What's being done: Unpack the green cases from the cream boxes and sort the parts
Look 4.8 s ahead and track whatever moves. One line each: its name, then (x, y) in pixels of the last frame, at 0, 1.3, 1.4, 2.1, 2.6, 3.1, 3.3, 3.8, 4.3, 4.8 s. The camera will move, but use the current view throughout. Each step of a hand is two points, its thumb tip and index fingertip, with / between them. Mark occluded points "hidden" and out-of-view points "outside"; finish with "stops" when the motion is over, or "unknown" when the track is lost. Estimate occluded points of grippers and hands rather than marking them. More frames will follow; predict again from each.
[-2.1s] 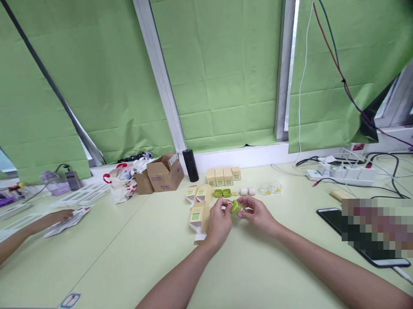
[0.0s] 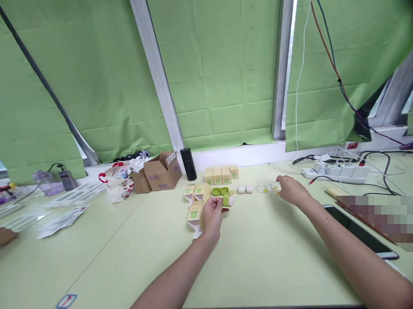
green plastic case: (226, 202) (226, 203) (226, 203) (227, 202) (232, 202) (236, 198) (235, 198) (233, 199) (231, 201) (231, 203)
white rounded insert: (232, 201) (231, 202) (231, 202) (232, 201) (237, 202) (241, 197) (241, 198) (238, 202) stops
left hand: (223, 195)/(223, 202) (224, 196)/(223, 202) (224, 196)/(223, 202) (228, 202)/(226, 204) (229, 200)/(228, 205) (226, 200)/(225, 197) (227, 201)/(226, 197) (235, 205)/(232, 196) (236, 206)/(234, 197) (236, 205)/(236, 199)
right hand: (285, 192)/(277, 184) (281, 195)/(273, 188) (281, 195)/(273, 187) (246, 201)/(234, 195) (243, 205)/(233, 195) (243, 200)/(238, 195) (241, 201)/(240, 195) (241, 206)/(236, 200) (240, 207)/(233, 199) (240, 206)/(232, 201)

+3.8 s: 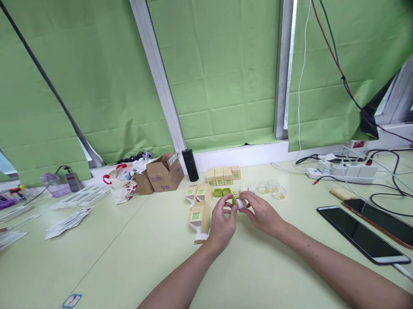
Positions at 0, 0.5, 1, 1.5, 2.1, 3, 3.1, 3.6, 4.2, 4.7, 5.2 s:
white rounded insert: (241, 203) (240, 204) (238, 204) (238, 204) (241, 202) (252, 188) (252, 188) (252, 187) (259, 184) (255, 192) (254, 195)
right hand: (243, 207)/(238, 200) (242, 208)/(235, 200) (242, 207)/(234, 202) (241, 206)/(235, 203) (242, 206)/(238, 201) (255, 185)/(249, 189) (255, 185)/(249, 189) (254, 187)/(251, 184) (255, 187)/(257, 178) (260, 195)/(251, 192) (259, 197)/(253, 195)

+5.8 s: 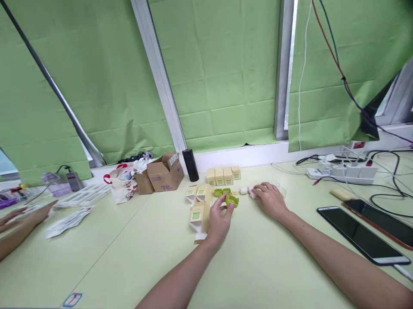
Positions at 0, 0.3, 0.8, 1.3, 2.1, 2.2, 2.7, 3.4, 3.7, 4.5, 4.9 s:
green plastic case: (232, 201) (232, 201) (233, 200) (235, 200) (242, 201) (242, 201) (242, 203) (243, 204) (242, 204) stops
left hand: (233, 202)/(228, 194) (234, 203)/(229, 194) (236, 204)/(230, 194) (238, 207)/(232, 199) (237, 203)/(231, 201) (237, 203)/(231, 201) (235, 205)/(234, 201) (236, 208)/(237, 201) (236, 206)/(237, 203) (234, 208)/(235, 211) (235, 209)/(235, 212)
right hand: (259, 195)/(252, 193) (260, 195)/(253, 190) (250, 201)/(244, 195) (241, 211)/(238, 196) (243, 209)/(241, 196) (243, 209)/(242, 196) (242, 210)/(241, 198) (241, 211)/(240, 199) (242, 211)/(239, 199) stops

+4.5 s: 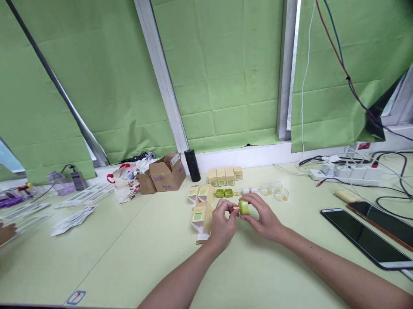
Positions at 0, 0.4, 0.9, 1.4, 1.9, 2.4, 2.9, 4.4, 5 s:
left hand: (236, 209)/(237, 212) (237, 209)/(237, 212) (237, 210)/(237, 213) (237, 208)/(238, 205) (239, 211)/(235, 196) (242, 211)/(240, 197) stops
right hand: (243, 215)/(239, 201) (243, 214)/(239, 201) (242, 215)/(239, 202) (242, 210)/(237, 197) (245, 207)/(242, 191) (247, 209)/(240, 196) (248, 207)/(239, 204) (248, 205)/(245, 211) (248, 206)/(245, 211)

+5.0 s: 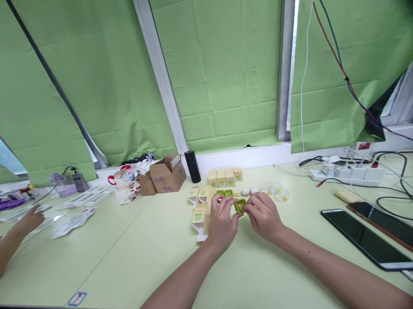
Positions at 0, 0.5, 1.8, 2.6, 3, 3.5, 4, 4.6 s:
green plastic case: (240, 206) (240, 206) (222, 194) (225, 195) (224, 195) (229, 193) (231, 198) (232, 200)
small cream plastic key: (241, 207) (241, 207) (237, 196) stops
left hand: (237, 212)/(238, 200) (236, 211)/(238, 200) (222, 200)/(218, 191) (222, 194)/(222, 199) (221, 194)/(223, 199) (226, 196)/(229, 200) (231, 203)/(230, 208) (232, 204)/(226, 207)
right hand: (248, 207)/(245, 212) (248, 207)/(244, 212) (243, 197)/(241, 201) (240, 224)/(238, 225) stops

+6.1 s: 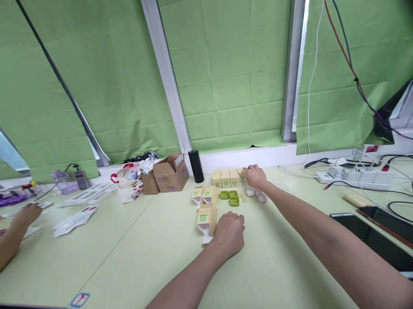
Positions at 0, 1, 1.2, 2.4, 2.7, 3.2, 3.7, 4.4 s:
cream box with green label: (243, 175) (246, 173) (250, 186) (250, 216) (251, 216) (249, 216) (248, 216) (249, 208)
left hand: (248, 227)/(244, 233) (241, 227)/(243, 230) (241, 227)/(243, 230) (237, 219)/(239, 206) (236, 216)/(238, 212) (237, 220)/(235, 204) (245, 221)/(238, 203) (243, 217)/(242, 205)
right hand: (249, 178)/(244, 170) (249, 174)/(248, 166) (252, 186)/(251, 175) (260, 219)/(253, 202) (260, 214)/(255, 203) (261, 210)/(255, 202) (260, 209)/(255, 202) (257, 216)/(256, 201)

